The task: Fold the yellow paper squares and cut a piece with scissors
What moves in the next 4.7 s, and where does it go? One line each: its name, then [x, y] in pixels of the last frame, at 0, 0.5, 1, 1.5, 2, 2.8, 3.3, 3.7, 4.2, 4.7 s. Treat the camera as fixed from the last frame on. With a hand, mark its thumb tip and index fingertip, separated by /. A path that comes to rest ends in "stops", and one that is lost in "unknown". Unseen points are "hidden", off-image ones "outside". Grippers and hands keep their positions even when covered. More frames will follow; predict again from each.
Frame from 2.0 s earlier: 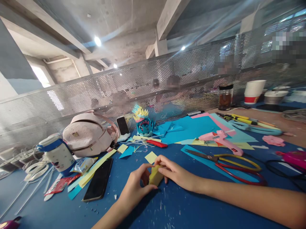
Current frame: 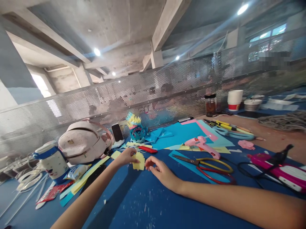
stack of yellow paper squares: [139, 162] [123, 171] [121, 168] stops
yellow paper square: hidden hidden hidden [131, 163] [144, 173] [142, 174] [141, 172] [142, 168] stops
left hand: [140, 162]/[137, 157] [123, 167]/[120, 164] unknown
right hand: [150, 167]/[146, 168] [151, 169]/[146, 170] [150, 169]/[146, 171] [148, 167]/[145, 160] [146, 174]/[145, 168] [147, 170]/[144, 172] [149, 170]/[145, 171] [146, 170]/[146, 168] [146, 171]/[147, 172] [145, 170]/[147, 172]

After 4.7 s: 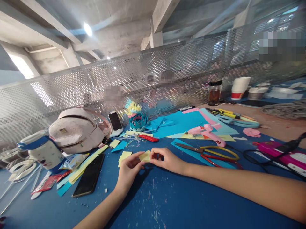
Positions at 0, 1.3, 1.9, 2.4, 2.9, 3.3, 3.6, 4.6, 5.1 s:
yellow paper square: [145, 156] [147, 165] [148, 168] [148, 167] [149, 164] [148, 164] [148, 164] [150, 162] [147, 159]
left hand: [146, 162]/[145, 153] [154, 170]/[152, 161] [156, 172]/[153, 161] [155, 169]/[153, 160] [149, 161]/[148, 163] [148, 160]/[147, 163] [148, 160]/[147, 163] [148, 162]/[150, 167] [147, 159]/[147, 163]

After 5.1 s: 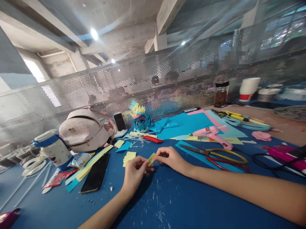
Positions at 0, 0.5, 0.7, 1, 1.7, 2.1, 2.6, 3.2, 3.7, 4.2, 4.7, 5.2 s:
yellow paper square: [152, 160] [153, 162] [153, 163] [154, 166] [151, 162] [151, 161] [149, 160] [151, 159] [147, 159] [148, 160] [148, 161] [151, 161]
left hand: [151, 160]/[152, 164] [154, 165]/[155, 167] [152, 162]/[154, 163] [154, 165]/[154, 169] [151, 162]/[152, 166] [151, 162]/[151, 165] [150, 161]/[150, 164] [151, 162]/[153, 154] [152, 163]/[149, 158] [154, 164]/[152, 161] [154, 163]/[153, 160] [151, 160]/[153, 158]
right hand: [153, 157]/[157, 161] [154, 157]/[160, 161] [153, 159]/[159, 164] [154, 158]/[161, 162] [152, 163]/[156, 165] [153, 163]/[157, 165] [153, 163]/[155, 165] [153, 163]/[153, 164] [151, 174]/[154, 168] [151, 166]/[154, 167] [151, 164]/[153, 165] [153, 159]/[158, 163]

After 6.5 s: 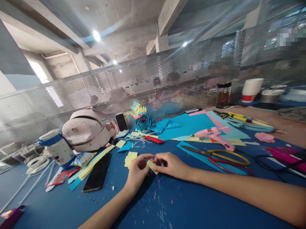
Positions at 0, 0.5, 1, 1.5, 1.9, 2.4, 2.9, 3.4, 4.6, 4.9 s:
yellow paper square: [153, 167] [153, 160] [154, 164] [154, 164] [155, 165] [156, 166] [156, 166] [153, 162] [149, 157] [149, 160]
left hand: [153, 165]/[155, 157] [153, 160]/[153, 159] [155, 162]/[153, 157] [155, 163]/[153, 160] [156, 163]/[154, 162] [157, 164]/[153, 159] [157, 164]/[152, 158] [153, 161]/[149, 155] [152, 161]/[149, 151] [152, 161]/[150, 155]
right hand: [153, 169]/[156, 167] [153, 164]/[158, 167] [153, 161]/[160, 168] [153, 161]/[159, 168] [154, 161]/[159, 165] [155, 161]/[157, 164] [155, 161]/[156, 163] [154, 162]/[158, 164] [154, 157]/[155, 162] [152, 167]/[153, 163]

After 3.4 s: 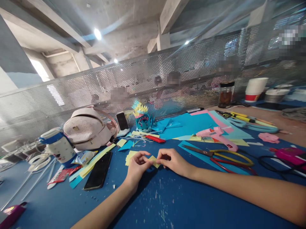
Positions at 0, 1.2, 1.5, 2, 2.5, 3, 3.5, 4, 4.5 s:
yellow paper square: [154, 162] [150, 156] [150, 159] [153, 158] [154, 162] [154, 161] [154, 160] [153, 165] [156, 164]
left hand: [155, 160]/[150, 155] [153, 160]/[150, 150] [154, 160]/[151, 154] [154, 160]/[153, 153] [152, 158]/[152, 157] [153, 158]/[153, 157] [151, 158]/[153, 158] [152, 162]/[154, 160] [157, 163]/[156, 158]
right hand: [155, 161]/[159, 163] [155, 156]/[156, 161] [153, 167]/[154, 163] [156, 155]/[157, 161] [155, 158]/[158, 163] [156, 155]/[155, 157] [160, 156]/[155, 157] [154, 166]/[154, 162] [155, 164]/[155, 158]

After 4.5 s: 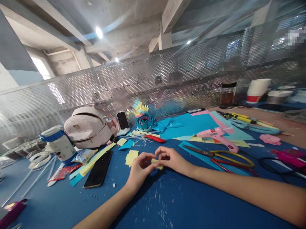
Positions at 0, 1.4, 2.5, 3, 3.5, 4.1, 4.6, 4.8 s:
yellow paper square: [157, 163] [164, 204] [168, 189] [165, 186] stops
left hand: [158, 163]/[156, 158] [161, 200]/[157, 195] [163, 204]/[165, 193] unknown
right hand: [156, 163]/[156, 157] [165, 186]/[164, 184] [174, 184]/[170, 191] [172, 185]/[167, 188] [173, 183]/[173, 190] [172, 183]/[167, 187] [172, 185]/[169, 190] [172, 185]/[169, 190]

